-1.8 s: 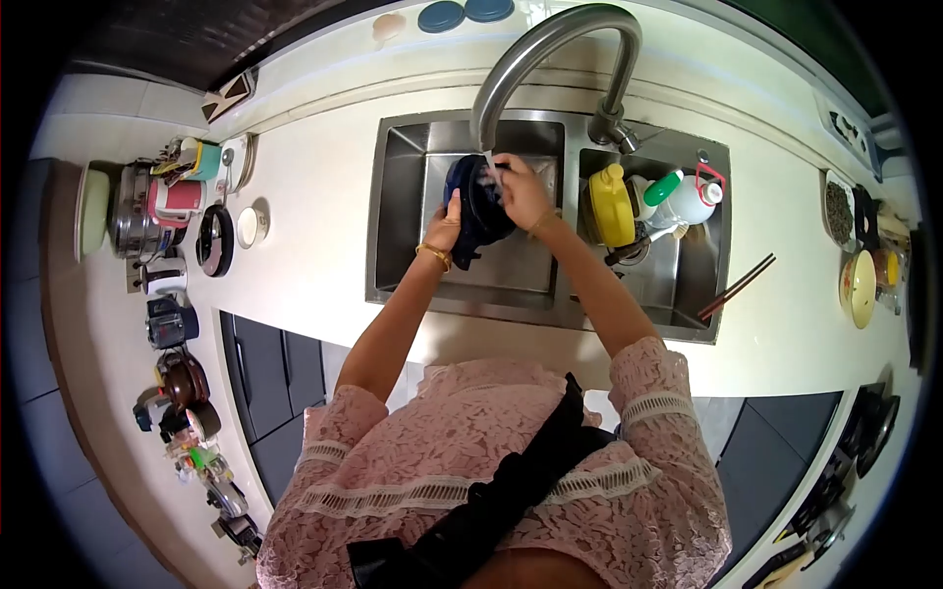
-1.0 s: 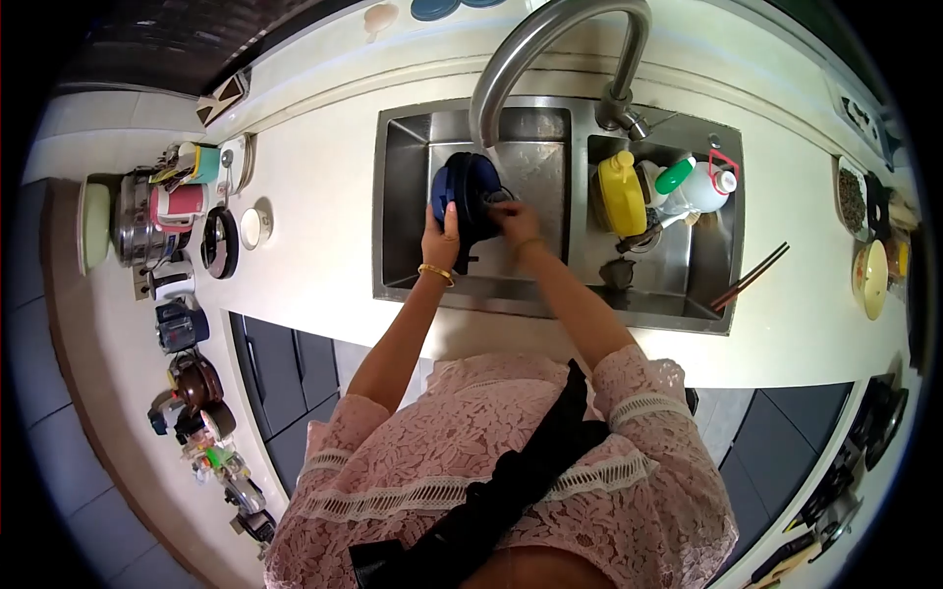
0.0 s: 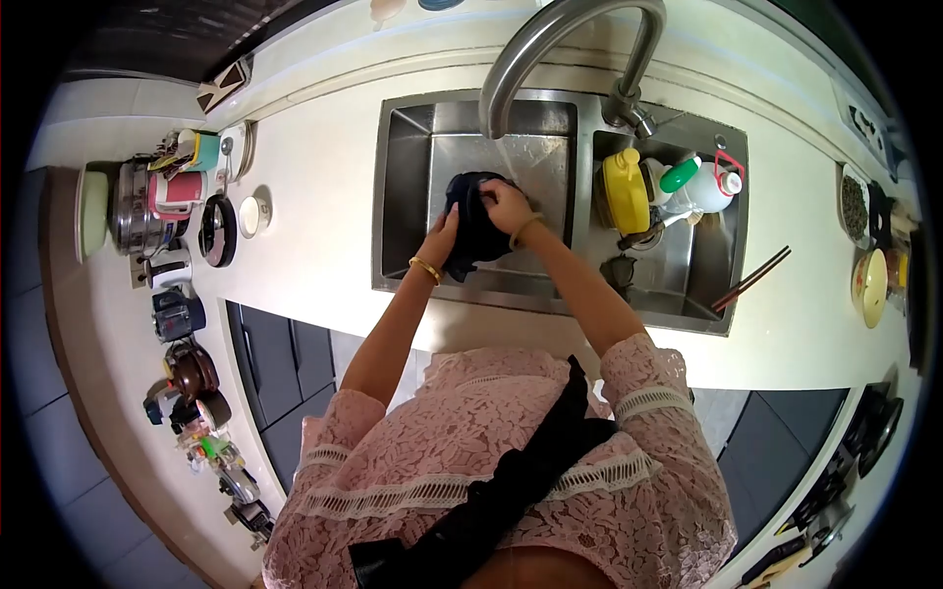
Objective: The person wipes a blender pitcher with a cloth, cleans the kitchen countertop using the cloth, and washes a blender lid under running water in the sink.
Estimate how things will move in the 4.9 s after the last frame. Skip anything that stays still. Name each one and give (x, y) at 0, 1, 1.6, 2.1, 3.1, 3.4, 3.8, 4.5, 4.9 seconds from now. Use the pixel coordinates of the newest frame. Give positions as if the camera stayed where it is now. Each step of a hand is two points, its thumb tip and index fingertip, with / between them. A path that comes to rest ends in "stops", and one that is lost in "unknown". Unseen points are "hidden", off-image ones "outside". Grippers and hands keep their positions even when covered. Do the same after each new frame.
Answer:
dark blue blender lid: (477, 218) (480, 209) (461, 200) (476, 195) (463, 197) (471, 206) (464, 186) (464, 188) (440, 197)
gray cleaning cloth: (488, 196) (461, 190) (487, 185) (500, 183) (497, 208) (483, 196) (482, 199) (470, 209) (496, 195)
left hand: (448, 205)/(459, 209) (450, 214)/(442, 202) (441, 199)/(442, 191) (462, 202)/(458, 191) (436, 205)/(444, 195) (445, 208)/(454, 198) (444, 201)/(443, 185) (437, 197)/(440, 185) (414, 199)/(414, 188)
right hand: (487, 196)/(486, 187) (476, 199)/(467, 186) (494, 180)/(491, 175) (488, 194)/(495, 190) (499, 194)/(491, 206) (486, 198)/(482, 180) (479, 190)/(475, 209) (465, 199)/(457, 208) (502, 188)/(506, 186)

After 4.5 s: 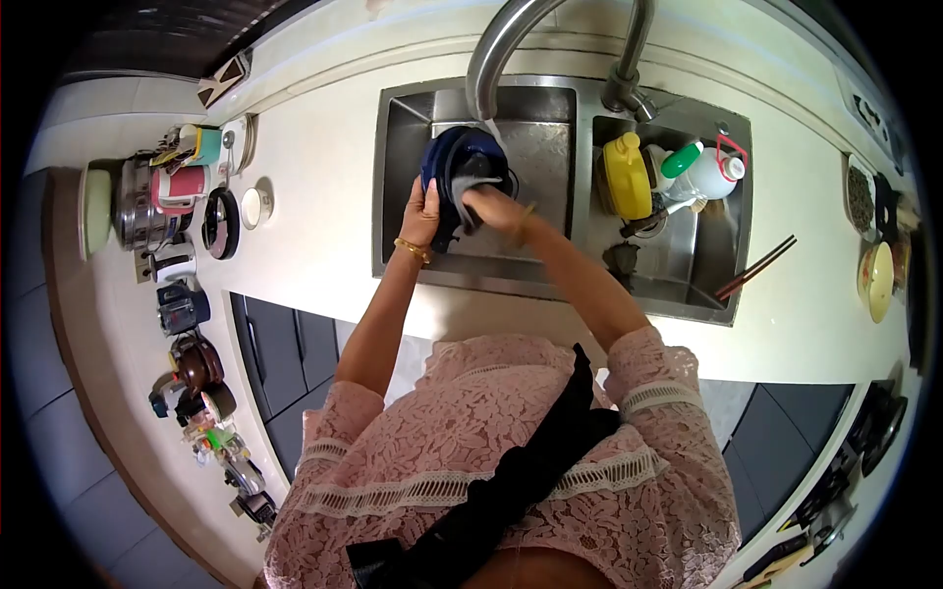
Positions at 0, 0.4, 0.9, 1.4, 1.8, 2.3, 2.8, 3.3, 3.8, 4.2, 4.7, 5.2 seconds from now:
dark blue blender lid: (461, 174) (438, 184) (453, 187) (465, 177) (463, 184) (467, 184) (459, 202) (462, 199) (463, 198) (468, 190) (454, 203) (474, 198)
gray cleaning cloth: (467, 194) (495, 181) (486, 194) (498, 190) (496, 214) (499, 212) (489, 198) (481, 198) (492, 214) (485, 186) (506, 192) (500, 172)
left hand: (434, 184)/(438, 171) (412, 186)/(412, 176) (423, 199)/(425, 187) (367, 187)/(402, 175) (456, 217)/(417, 183) (447, 213)/(403, 178) (454, 223)/(418, 183) (454, 208)/(425, 183) (455, 211)/(429, 176) (468, 213)/(440, 171) (433, 195)/(411, 181) (465, 188)/(447, 164)
right hand: (462, 184)/(454, 194) (501, 174)/(505, 172) (478, 202)/(497, 194) (491, 191)/(501, 188) (475, 210)/(485, 206) (491, 199)/(502, 198) (486, 201)/(503, 191) (483, 208)/(476, 199) (488, 199)/(479, 198) (476, 194)/(478, 184) (495, 188)/(504, 172) (486, 170)/(511, 158)

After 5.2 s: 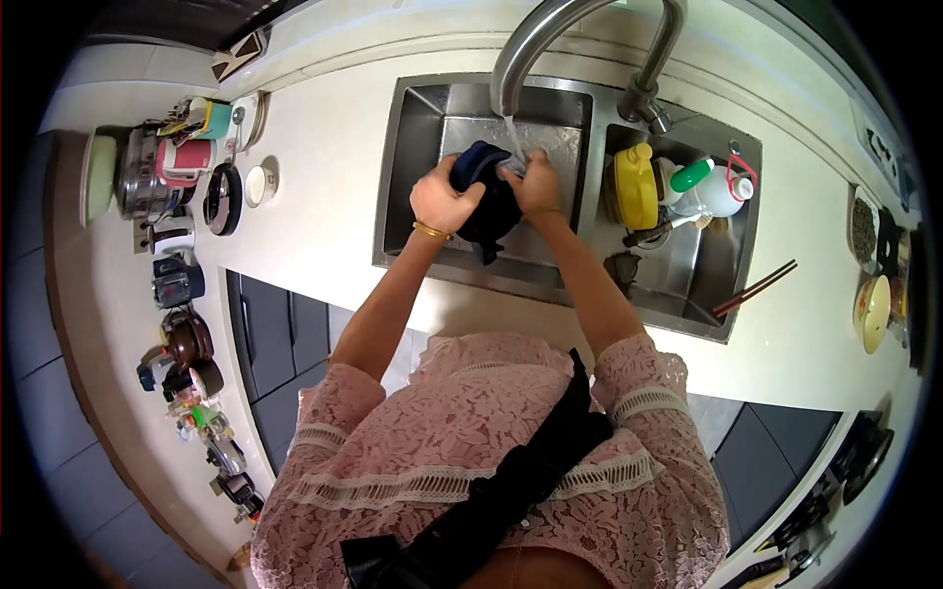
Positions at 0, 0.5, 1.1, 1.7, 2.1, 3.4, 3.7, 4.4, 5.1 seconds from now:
dark blue blender lid: (485, 194) (513, 173) (530, 174) (511, 168) (493, 167) (489, 196) (483, 193) (452, 182) (448, 201)
gray cleaning cloth: (511, 171) (513, 222) (525, 220) (535, 203) (526, 206) hidden hidden (527, 235) (527, 235)
small dark blue lid cap: hidden hidden hidden (511, 176) (529, 169) (515, 171) (509, 167) (522, 177) (556, 192)
left hand: (477, 183)/(461, 158) (499, 156)/(496, 123) (509, 149)/(516, 151) (504, 172)/(495, 157) (511, 180)/(485, 157) (482, 176)/(466, 183) (481, 182)/(466, 192) (438, 169)/(432, 172) (407, 189)/(424, 188)
right hand: (498, 168)/(524, 158) (512, 197)/(515, 205) (526, 206)/(532, 215) (522, 200)/(544, 201) (507, 199)/(526, 203) (511, 177)/(527, 181) (507, 173)/(521, 169) (538, 164)/(521, 168) (550, 192)/(559, 206)

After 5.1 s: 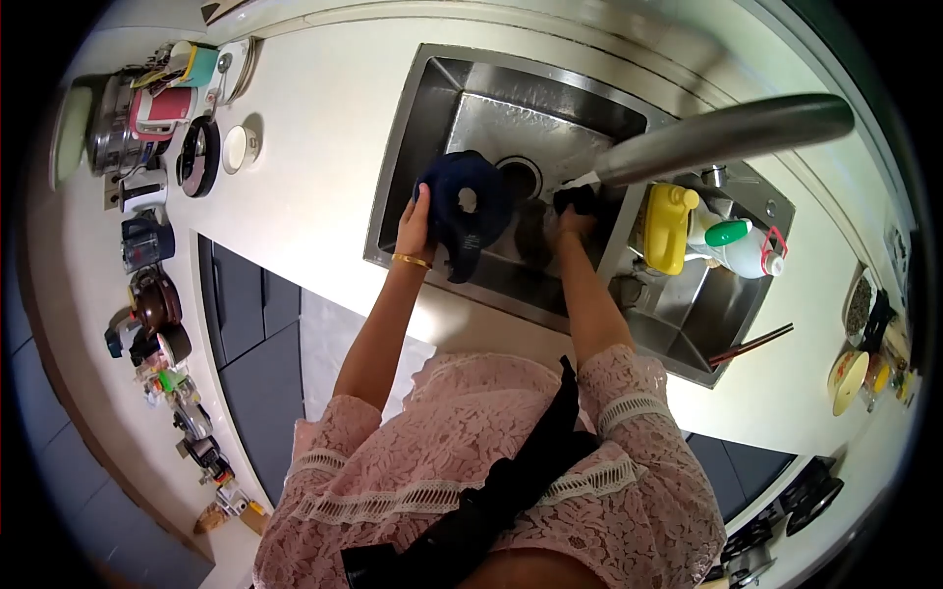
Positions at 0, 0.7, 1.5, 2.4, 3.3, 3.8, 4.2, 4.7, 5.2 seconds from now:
dark blue blender lid: (466, 205) (466, 198) (502, 194) (506, 205) (509, 196) (544, 200) (537, 189) (553, 192) (563, 195)
gray cleaning cloth: (532, 233) (529, 225) (528, 188) (544, 217) (526, 273) stops
left hand: (421, 186)/(438, 183) (435, 175)/(444, 176) (488, 173)/(487, 170) (517, 219)/(502, 191) (463, 167)/(463, 168) (544, 172)/(533, 175) (539, 168)/(531, 168) (569, 210)/(553, 178) (574, 191)/(565, 176)
right hand: (571, 203)/(576, 217) (540, 223)/(541, 213) (525, 201)/(532, 185) (556, 178)/(556, 171) (559, 188)/(540, 184) (554, 205)/(554, 190) (547, 214)/(548, 196) (591, 214)/(569, 194) (586, 216)/(580, 199)

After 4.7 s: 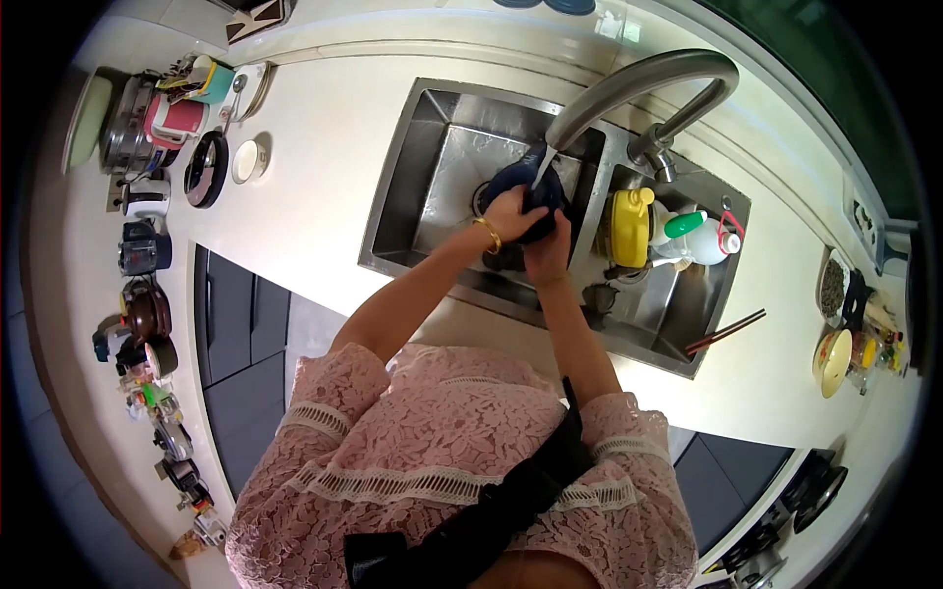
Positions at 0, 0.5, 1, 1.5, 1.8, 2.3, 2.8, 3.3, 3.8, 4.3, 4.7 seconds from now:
dark blue blender lid: (528, 196) (536, 198) (509, 202) (528, 203) (528, 208) (528, 199) (523, 190) (522, 199) (522, 199) (527, 207) (517, 200)
left hand: (541, 210)/(527, 186) (544, 193)/(537, 184) (517, 187)/(504, 182) (521, 173)/(521, 183) (533, 224)/(529, 189) (528, 222)/(520, 186) (520, 187)/(509, 182) (515, 208)/(508, 183) (519, 207)/(512, 185) (525, 193)/(520, 183) (510, 170)/(513, 182)
right hand: (560, 211)/(541, 197) (555, 212)/(550, 200) (549, 226)/(537, 213) (544, 226)/(537, 216) (561, 202)/(544, 194) (564, 201)/(542, 191) (549, 219)/(532, 211) (559, 200)/(535, 190) (542, 201)/(527, 198) (555, 200)/(537, 196) (522, 221)/(522, 221)

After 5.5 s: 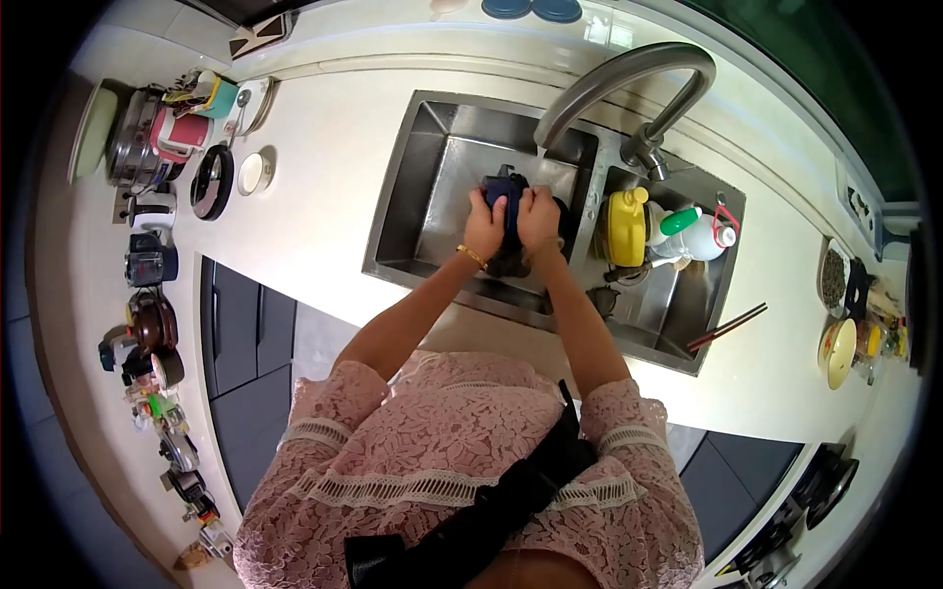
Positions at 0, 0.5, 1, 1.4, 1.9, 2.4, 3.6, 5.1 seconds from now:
dark blue blender lid: (505, 206) (476, 200) (456, 212) (458, 206) (472, 197) (462, 192) (485, 199) (482, 195)
gray cleaning cloth: (508, 264) (508, 264) (497, 250) (497, 225) (507, 197) (505, 218) (513, 231) (522, 224)
left hand: (499, 197)/(485, 188) (468, 183)/(454, 181) (447, 200)/(437, 195) (454, 201)/(438, 192) (488, 199)/(464, 180) (486, 201)/(461, 177) (493, 202)/(468, 178) (498, 213)/(463, 174)
right hand: (523, 191)/(529, 186) (497, 237)/(500, 209) (499, 281)/(496, 273) (512, 225)/(514, 221) (509, 193)/(516, 183) (508, 200)/(508, 193) (504, 202)/(502, 194) (508, 202)/(508, 189)

